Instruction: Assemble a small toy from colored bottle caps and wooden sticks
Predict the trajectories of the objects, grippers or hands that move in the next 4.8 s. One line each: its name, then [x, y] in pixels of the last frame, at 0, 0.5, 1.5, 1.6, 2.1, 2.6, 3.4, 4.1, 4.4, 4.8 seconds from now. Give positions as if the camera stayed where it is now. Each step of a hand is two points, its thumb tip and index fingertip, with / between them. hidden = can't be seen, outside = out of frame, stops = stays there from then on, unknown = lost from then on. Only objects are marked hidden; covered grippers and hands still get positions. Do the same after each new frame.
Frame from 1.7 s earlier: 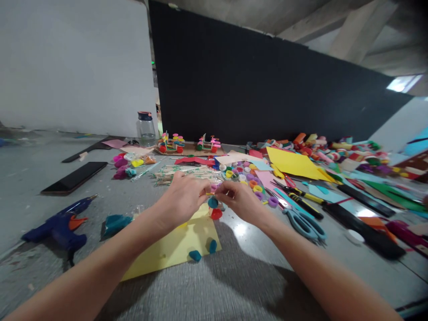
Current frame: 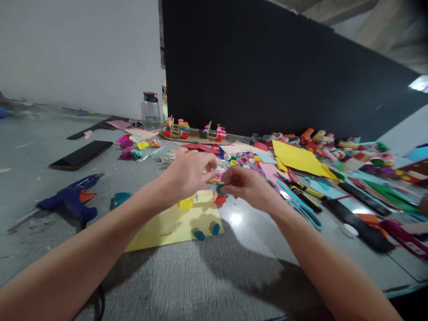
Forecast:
teal clay lump: [220, 189] hidden hidden hidden hidden hidden [220, 186] [217, 186] [217, 179] [218, 176]
left hand: [216, 172]/[214, 174] [220, 190]/[221, 179] [212, 187]/[220, 177] [212, 188]/[219, 177] [211, 186]/[219, 176] [211, 188]/[219, 178] [214, 188]/[218, 179] [215, 187]/[213, 186] [216, 178]/[212, 184] [216, 178]/[216, 177]
right hand: [219, 190]/[223, 186] [218, 184]/[223, 185] [220, 185]/[222, 186] [220, 185]/[221, 185] [218, 183]/[218, 188] [218, 184]/[221, 187] [221, 181]/[225, 188] [221, 181]/[221, 186] [219, 182]/[220, 181] [222, 178]/[223, 180]

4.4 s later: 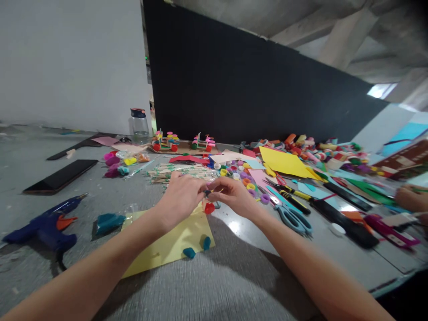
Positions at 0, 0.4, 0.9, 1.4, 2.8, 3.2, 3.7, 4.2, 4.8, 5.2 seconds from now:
teal clay lump: [207, 192] [207, 188] [209, 189] [206, 193] [205, 200] [205, 200] [204, 201] [204, 199] stops
right hand: [209, 194]/[210, 193] [212, 190]/[213, 192] [211, 190]/[216, 195] [210, 196]/[208, 195] [209, 200]/[208, 199] [209, 192]/[215, 203] [210, 193]/[212, 202] [212, 194]/[206, 200] [208, 202]/[204, 192] [207, 202]/[207, 197]

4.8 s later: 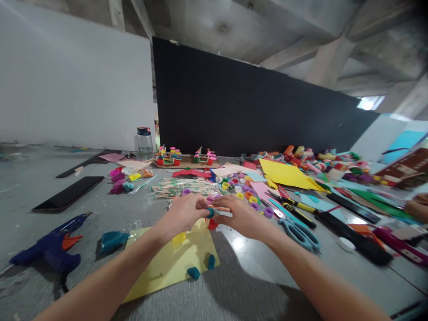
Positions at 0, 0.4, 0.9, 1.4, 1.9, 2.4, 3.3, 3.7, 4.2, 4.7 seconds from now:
teal clay lump: [211, 212] [211, 213] [211, 216] [208, 216] [208, 215] [204, 215] [213, 223] [213, 223] [213, 223] [207, 233]
stick toy frame with red and yellow bottle caps: [198, 226] [198, 226] [198, 226] [198, 226] [198, 226] [198, 226] [198, 226] [198, 226] [195, 237] [200, 242]
left hand: [210, 212]/[209, 213] [209, 213]/[208, 210] [211, 209]/[209, 212] [210, 207]/[206, 211] [207, 198]/[203, 204] [207, 197]/[202, 203] [200, 179]/[193, 194] [206, 172]/[204, 178] [186, 226]/[187, 227] [199, 223]/[190, 241]
right hand: [212, 217]/[208, 206] [211, 218]/[210, 212] [210, 218]/[210, 215] [210, 218]/[211, 216] [209, 219]/[207, 211] [210, 219]/[207, 217] [227, 194]/[230, 203] [214, 229]/[207, 201] [202, 234]/[201, 218] [198, 216]/[210, 228]

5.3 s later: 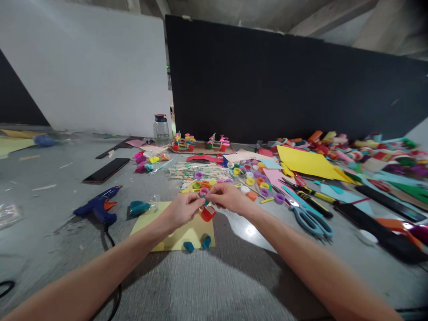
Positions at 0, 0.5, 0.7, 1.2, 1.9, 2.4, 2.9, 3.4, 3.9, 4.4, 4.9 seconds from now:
left hand: [208, 199]/[198, 210] [208, 195]/[201, 209] [207, 195]/[199, 207] [210, 198]/[206, 205] [210, 203]/[205, 206] [210, 201]/[207, 206] stops

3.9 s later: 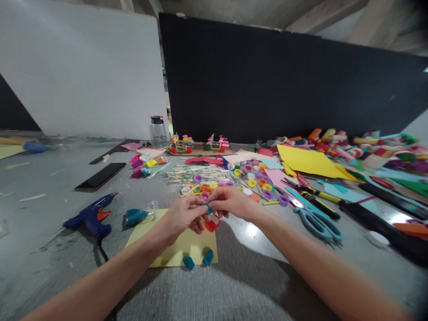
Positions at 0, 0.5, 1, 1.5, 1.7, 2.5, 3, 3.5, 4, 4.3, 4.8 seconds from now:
left hand: [211, 206]/[209, 209] [212, 207]/[208, 210] [210, 202]/[210, 210] [210, 207]/[209, 209] [212, 207]/[210, 210] [205, 201]/[207, 213] [206, 203]/[208, 214] [210, 217]/[211, 216] stops
right hand: [207, 204]/[211, 205] [205, 203]/[212, 206] [209, 198]/[214, 206] [205, 210]/[210, 208] [206, 206]/[209, 207] [216, 221]/[202, 215] [214, 217]/[202, 206] [215, 216]/[203, 209] [216, 223]/[203, 209] [216, 218]/[204, 202] [216, 216]/[204, 205]

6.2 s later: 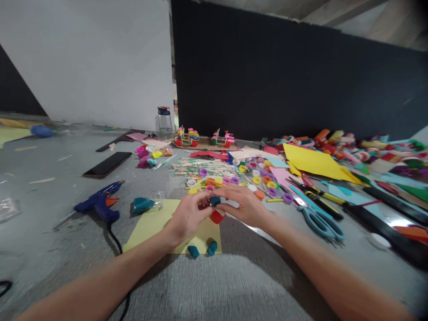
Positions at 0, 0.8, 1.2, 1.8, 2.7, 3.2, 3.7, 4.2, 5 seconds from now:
teal clay lump: [215, 201] [215, 201] [216, 200] [215, 199] [215, 209] [217, 203] [218, 206] [220, 208] [216, 205]
left hand: [216, 207]/[221, 205] [212, 206]/[216, 205] [215, 201]/[217, 200] [215, 201]/[218, 201] [215, 203]/[217, 208] [213, 201]/[219, 201] [215, 204]/[218, 209] [216, 207]/[218, 215] [214, 205]/[214, 210]
right hand: [218, 206]/[210, 196] [221, 198]/[216, 196] [218, 198]/[218, 201] [221, 202]/[208, 194] [220, 212]/[206, 196] [213, 211]/[210, 199] [215, 212]/[211, 204] [215, 212]/[213, 207] [217, 203]/[215, 200]

